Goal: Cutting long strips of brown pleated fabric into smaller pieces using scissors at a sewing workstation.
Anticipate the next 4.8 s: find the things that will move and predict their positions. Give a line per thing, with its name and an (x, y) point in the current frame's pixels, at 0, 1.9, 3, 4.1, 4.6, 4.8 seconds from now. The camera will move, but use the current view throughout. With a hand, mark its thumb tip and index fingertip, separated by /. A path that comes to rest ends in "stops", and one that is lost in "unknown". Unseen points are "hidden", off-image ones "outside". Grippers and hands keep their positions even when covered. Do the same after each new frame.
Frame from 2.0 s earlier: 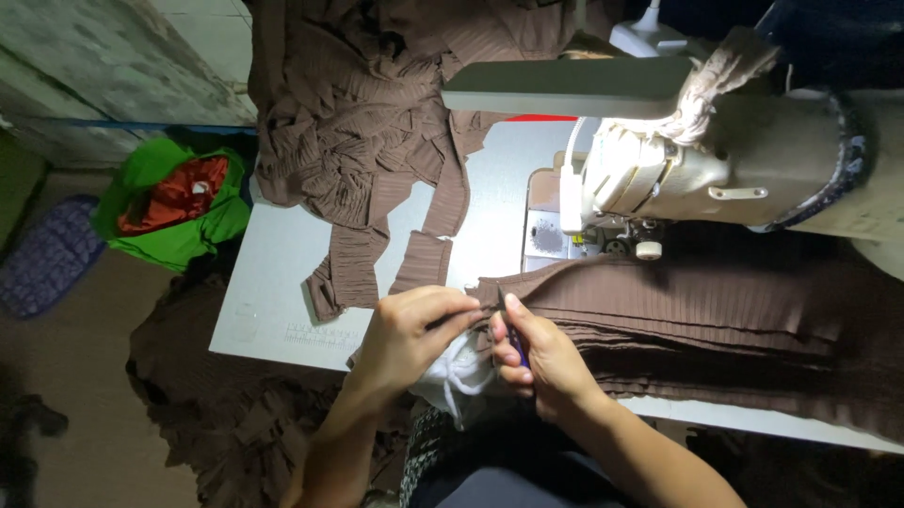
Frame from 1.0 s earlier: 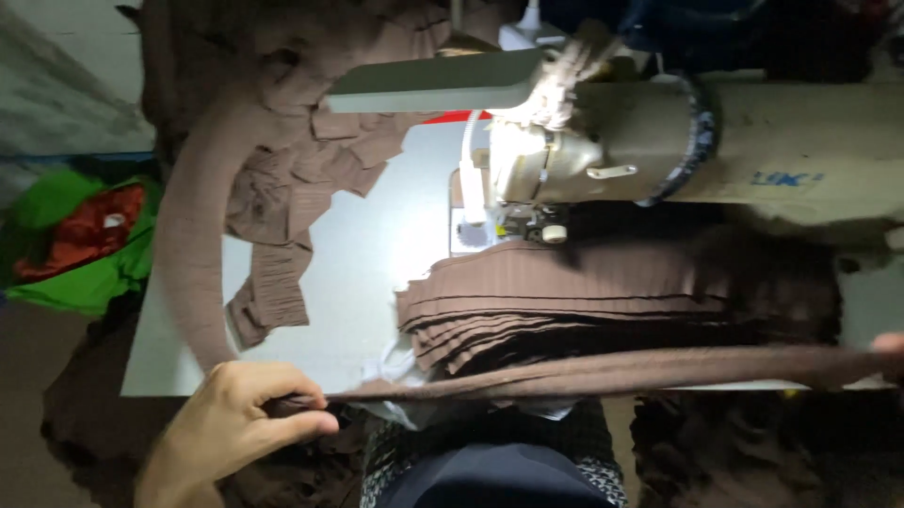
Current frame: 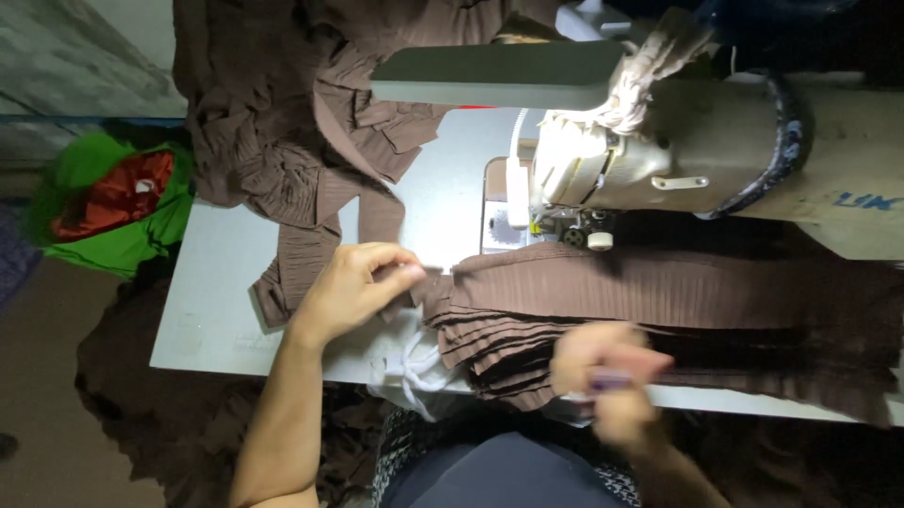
purple-handled scissors: (610, 380) hidden (470, 355) (673, 377) (652, 381) (645, 382)
brown pleated fabric strip: (370, 190) hidden (648, 284) (648, 284) (648, 284) hidden
brown pleated fabric strip: hidden (299, 331) (286, 339) (588, 362) (678, 320) (678, 302)
brown pleated fabric strip: hidden hidden hidden (284, 356) (257, 289) (251, 286)
left hand: (419, 274)/(424, 275) (423, 279)/(427, 251) (431, 303)/(432, 295) (455, 431)/(471, 389) (442, 318)/(437, 303) (455, 295)/(439, 288)

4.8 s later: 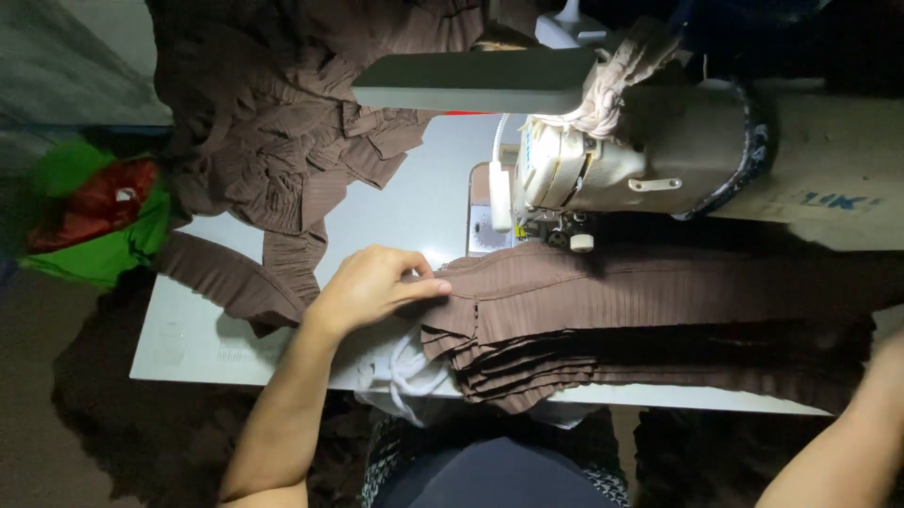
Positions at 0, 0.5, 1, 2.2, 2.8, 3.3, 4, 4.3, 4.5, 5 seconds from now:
purple-handled scissors: (633, 373) (602, 378) (467, 347) hidden (467, 366) (437, 351) hidden hidden hidden hidden
brown pleated fabric strip: (664, 294) (642, 291) (642, 291) hidden hidden hidden hidden hidden hidden hidden
brown pleated fabric strip: (240, 285) (242, 287) (236, 286) hidden (620, 286) (620, 286) (620, 286) (620, 286) (620, 286) hidden
brown pleated fabric strip: hidden hidden hidden (289, 207) (297, 218) (294, 237) (613, 376) (638, 338) (634, 357) (620, 292)
brown pleated fabric strip: hidden hidden hidden hidden hidden hidden (372, 239) (376, 257) (369, 255) (371, 237)
left hand: (446, 291)/(429, 285) (418, 273)/(428, 273) (416, 287)/(415, 286) (421, 288)/(415, 286) (393, 284)/(398, 280) (396, 310)/(392, 310) (386, 420)/(406, 406) (382, 355)/(394, 344) (365, 364)/(359, 355) (392, 294)/(386, 299)

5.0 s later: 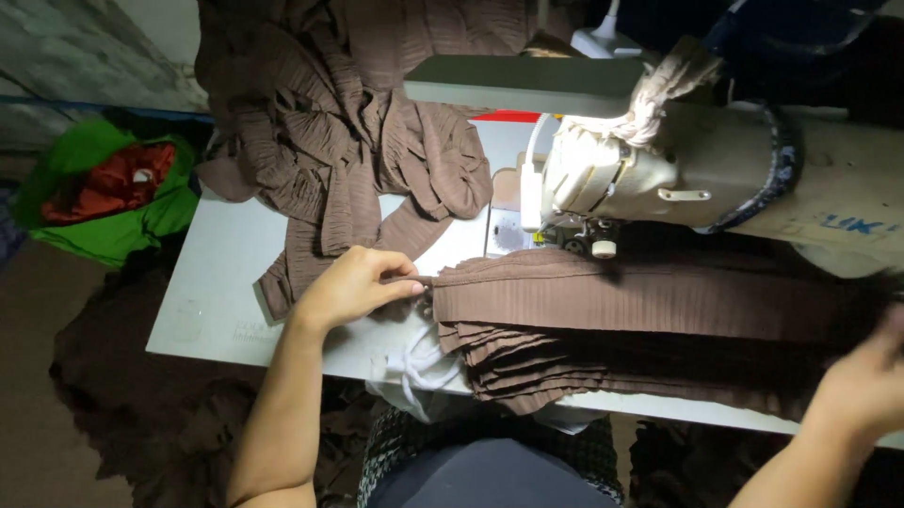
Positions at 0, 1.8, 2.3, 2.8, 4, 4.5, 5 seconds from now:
purple-handled scissors: hidden hidden hidden (471, 363) hidden hidden (641, 390)
brown pleated fabric strip: (410, 230) hidden (649, 303) (650, 292) (650, 292) hidden hidden
brown pleated fabric strip: hidden (317, 253) (313, 243) (319, 242) (632, 375) (668, 301) (642, 300)
brown pleated fabric strip: hidden hidden hidden hidden (304, 260) (291, 282) (286, 285)
left hand: (422, 288)/(415, 293) (401, 333)/(413, 323) (418, 284)/(424, 274) (420, 300)/(420, 286) (346, 325)/(355, 327) (414, 290)/(410, 275) (425, 289)/(421, 294)

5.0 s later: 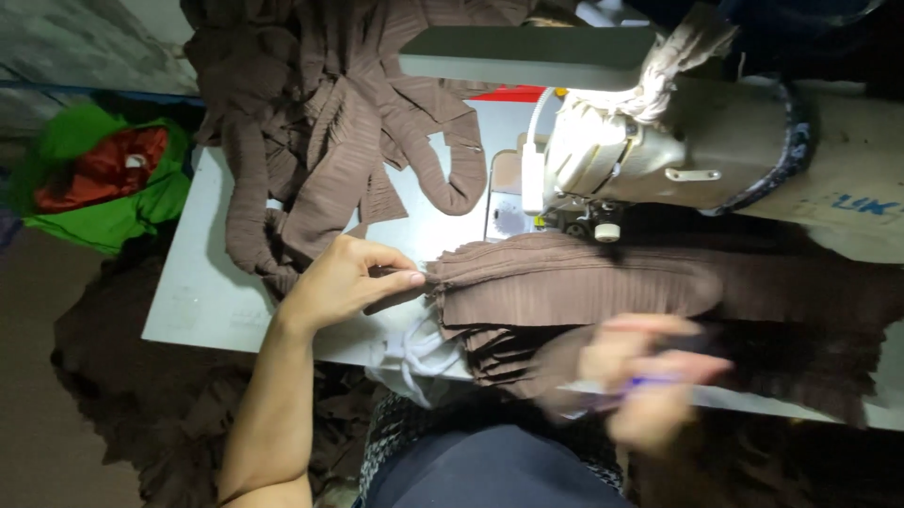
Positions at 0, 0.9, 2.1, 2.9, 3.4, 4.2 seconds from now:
purple-handled scissors: (643, 382) (814, 455) outside (463, 334) (460, 334) (668, 405)
brown pleated fabric strip: (275, 275) (584, 352) (672, 279) (636, 284) stops
brown pleated fabric strip: hidden (266, 238) (288, 257) (259, 265) (257, 267) (286, 289)
left hand: (421, 279)/(417, 284) (359, 289)/(357, 290) (436, 272)/(432, 285) (427, 280)/(425, 283) (418, 290)/(421, 290) (316, 297)/(314, 294)
right hand: (738, 367)/(669, 337) (749, 451)/(775, 457) outside (465, 285)/(433, 316) (459, 282)/(437, 320) (613, 390)/(606, 386)

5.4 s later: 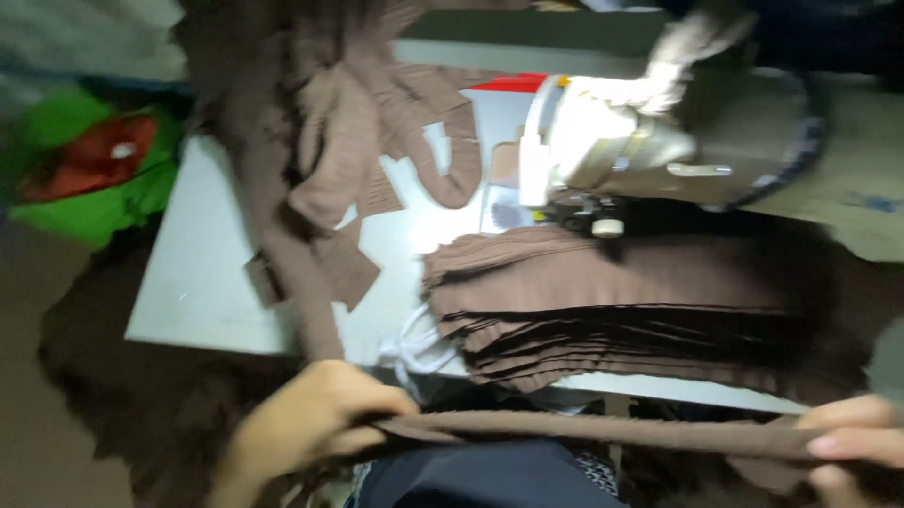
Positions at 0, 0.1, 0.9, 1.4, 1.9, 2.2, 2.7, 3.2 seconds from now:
purple-handled scissors: hidden hidden outside (897, 333) (839, 318) (808, 309) (761, 297) (791, 297)
brown pleated fabric strip: (614, 430) (622, 419) (667, 269) (643, 273) (666, 425) (669, 267) (637, 265) (632, 267)
brown pleated fabric strip: (297, 275) (299, 264) (310, 217) (302, 219) (292, 257) (296, 245) (289, 255) (292, 252)
left hand: (399, 441)/(410, 430) (376, 424)/(378, 418) (406, 266)/(418, 253) (393, 259)/(401, 248) (301, 346)/(300, 343) (407, 250)/(404, 254) (413, 264)/(414, 273) (409, 274)/(415, 272)
right hand: (823, 470)/(817, 444) (898, 460)/(879, 436) (883, 270)/outside (866, 324)/(863, 299) outside (903, 264)/outside (767, 301)/(760, 260) (792, 296)/(794, 269)

